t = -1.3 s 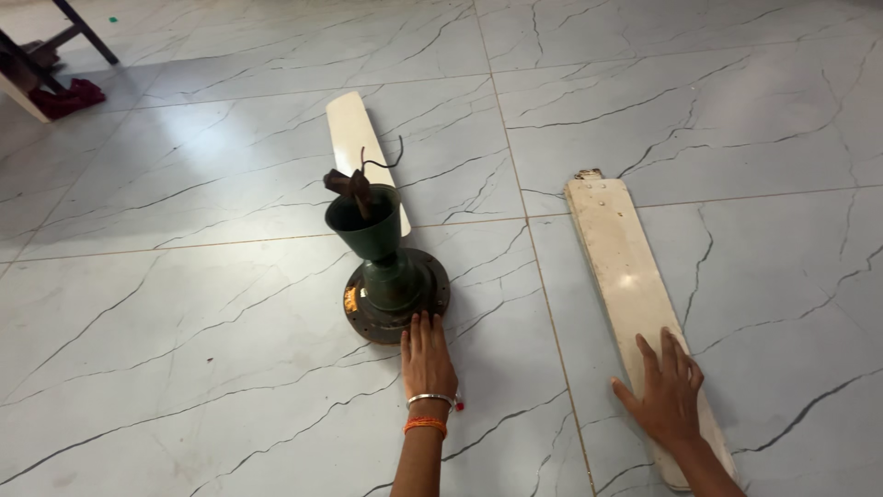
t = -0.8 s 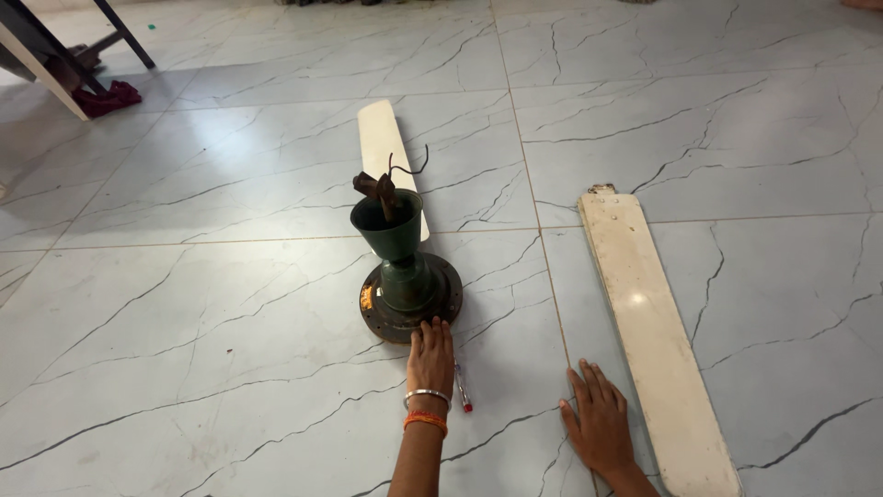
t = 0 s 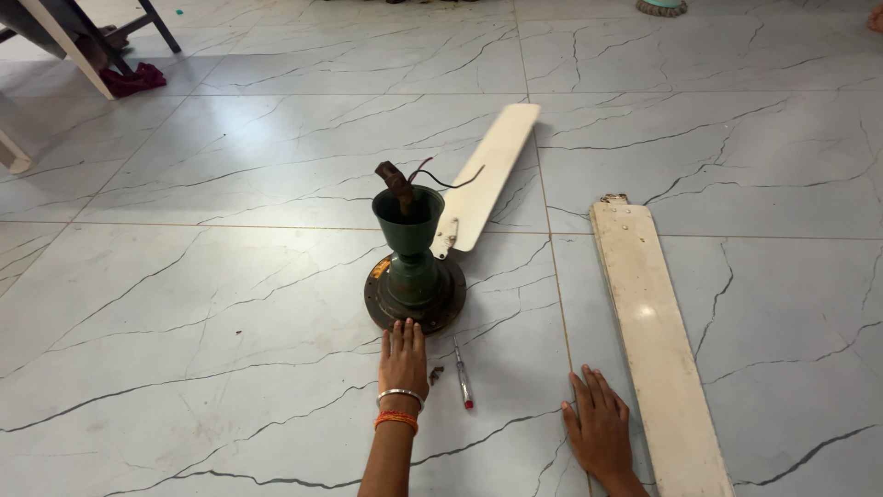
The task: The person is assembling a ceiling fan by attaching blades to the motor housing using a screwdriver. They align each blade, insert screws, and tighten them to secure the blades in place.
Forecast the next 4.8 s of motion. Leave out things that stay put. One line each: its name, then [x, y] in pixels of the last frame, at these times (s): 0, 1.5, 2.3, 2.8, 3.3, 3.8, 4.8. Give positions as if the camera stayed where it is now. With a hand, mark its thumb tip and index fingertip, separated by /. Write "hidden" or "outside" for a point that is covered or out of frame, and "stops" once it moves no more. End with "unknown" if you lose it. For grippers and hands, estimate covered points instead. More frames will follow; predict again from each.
cream fan blade with metal bracket: [487, 177] [633, 299] [642, 313] [631, 318] stops
left hand: [415, 363]/[414, 322] [386, 394]/[392, 357] [376, 361]/[384, 317] [335, 291]/[341, 243] [321, 287]/[287, 247] [356, 247]/[325, 212] [448, 327]/[400, 277]

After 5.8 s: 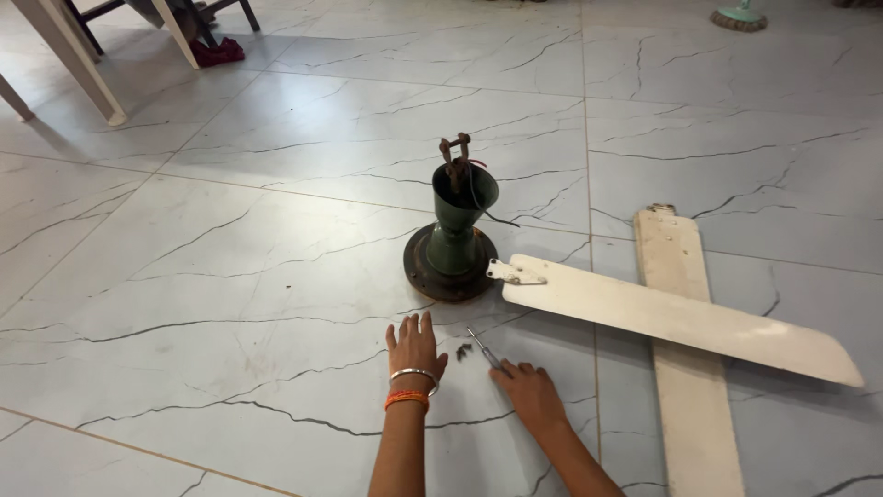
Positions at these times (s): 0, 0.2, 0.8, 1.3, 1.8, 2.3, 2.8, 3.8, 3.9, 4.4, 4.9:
dark green ceiling fan motor: [454, 243] [454, 243] [464, 232] [455, 229] [451, 223] [457, 218] [462, 215] [483, 238] stops
clear screwdriver with red cap: [488, 355] [497, 357] [532, 311] [528, 220] [505, 213] [517, 225] [526, 231] [552, 236] [551, 236] [532, 225] [524, 222]
left hand: [446, 352]/[426, 304] [455, 334]/[428, 288] [478, 279]/[438, 226] [473, 278]/[430, 234] [468, 275]/[431, 229] [475, 275]/[436, 229] [482, 273]/[438, 231] [496, 292]/[456, 246] stops
right hand: [519, 384]/[497, 368] [522, 396]/[505, 378] [535, 353]/[541, 341] [540, 248]/[548, 246] [516, 236]/[527, 236] [533, 248]/[537, 248] [546, 253]/[551, 256] [566, 254]/[571, 251] [563, 257]/[567, 252] [539, 251]/[550, 235] [532, 249]/[528, 243]

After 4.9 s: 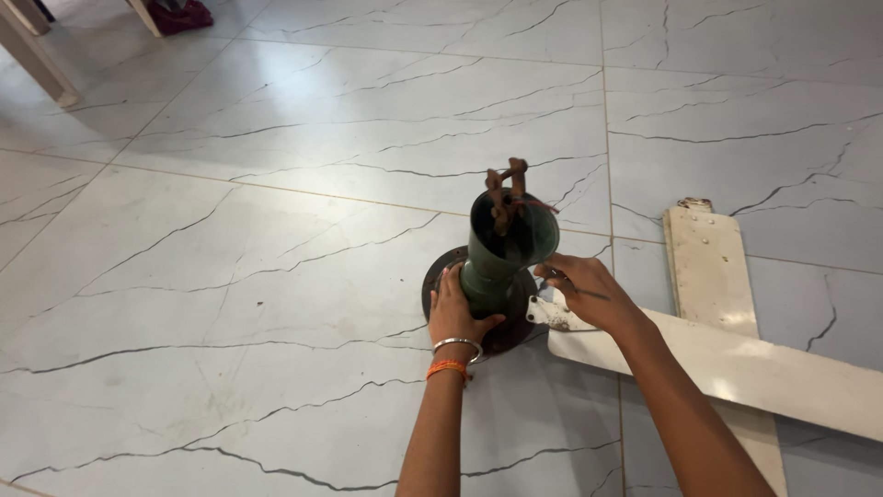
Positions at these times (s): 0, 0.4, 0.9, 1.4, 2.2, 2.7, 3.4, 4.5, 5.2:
clear screwdriver with red cap: [550, 277] [548, 278] [549, 278] [555, 277] [564, 279] [551, 273] [542, 281] [548, 371] [542, 376]
right hand: [550, 275]/[545, 267] [541, 271]/[555, 263] [546, 275]/[541, 270] [557, 247]/[550, 250] [568, 252]/[563, 248] [551, 265]/[546, 260] [539, 276]/[552, 277] [553, 381]/[551, 370] [596, 388]/[584, 348]

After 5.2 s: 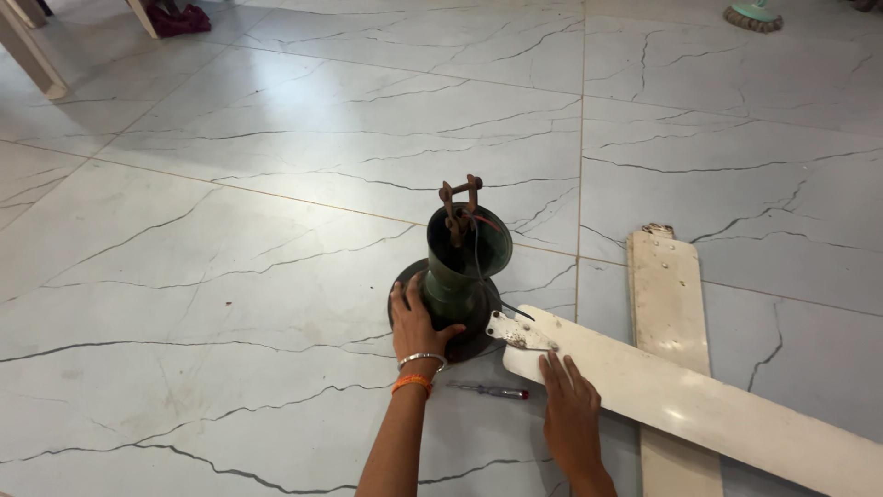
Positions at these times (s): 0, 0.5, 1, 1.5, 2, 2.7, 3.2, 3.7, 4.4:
left hand: [463, 328]/[416, 278] [499, 325]/[497, 313] [504, 318]/[497, 313] [506, 324]/[504, 314] [506, 319]/[503, 306] [502, 320]/[502, 307] [472, 352]/[484, 318] [470, 346]/[486, 314] [496, 309]/[492, 313]
right hand: [553, 399]/[543, 359] [530, 391]/[536, 351] [506, 402]/[532, 350] [505, 406]/[532, 354] [503, 404]/[529, 355] [499, 409]/[524, 353] [498, 401]/[521, 344] [507, 391]/[516, 344] [576, 383]/[567, 379]

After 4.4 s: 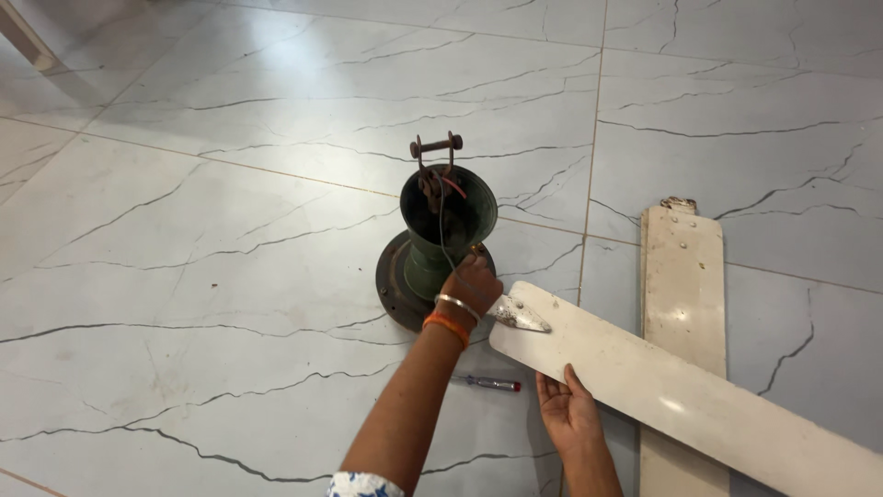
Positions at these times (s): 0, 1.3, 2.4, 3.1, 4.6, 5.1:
cream fan blade with metal bracket: [690, 405] [680, 399] [677, 398] stops

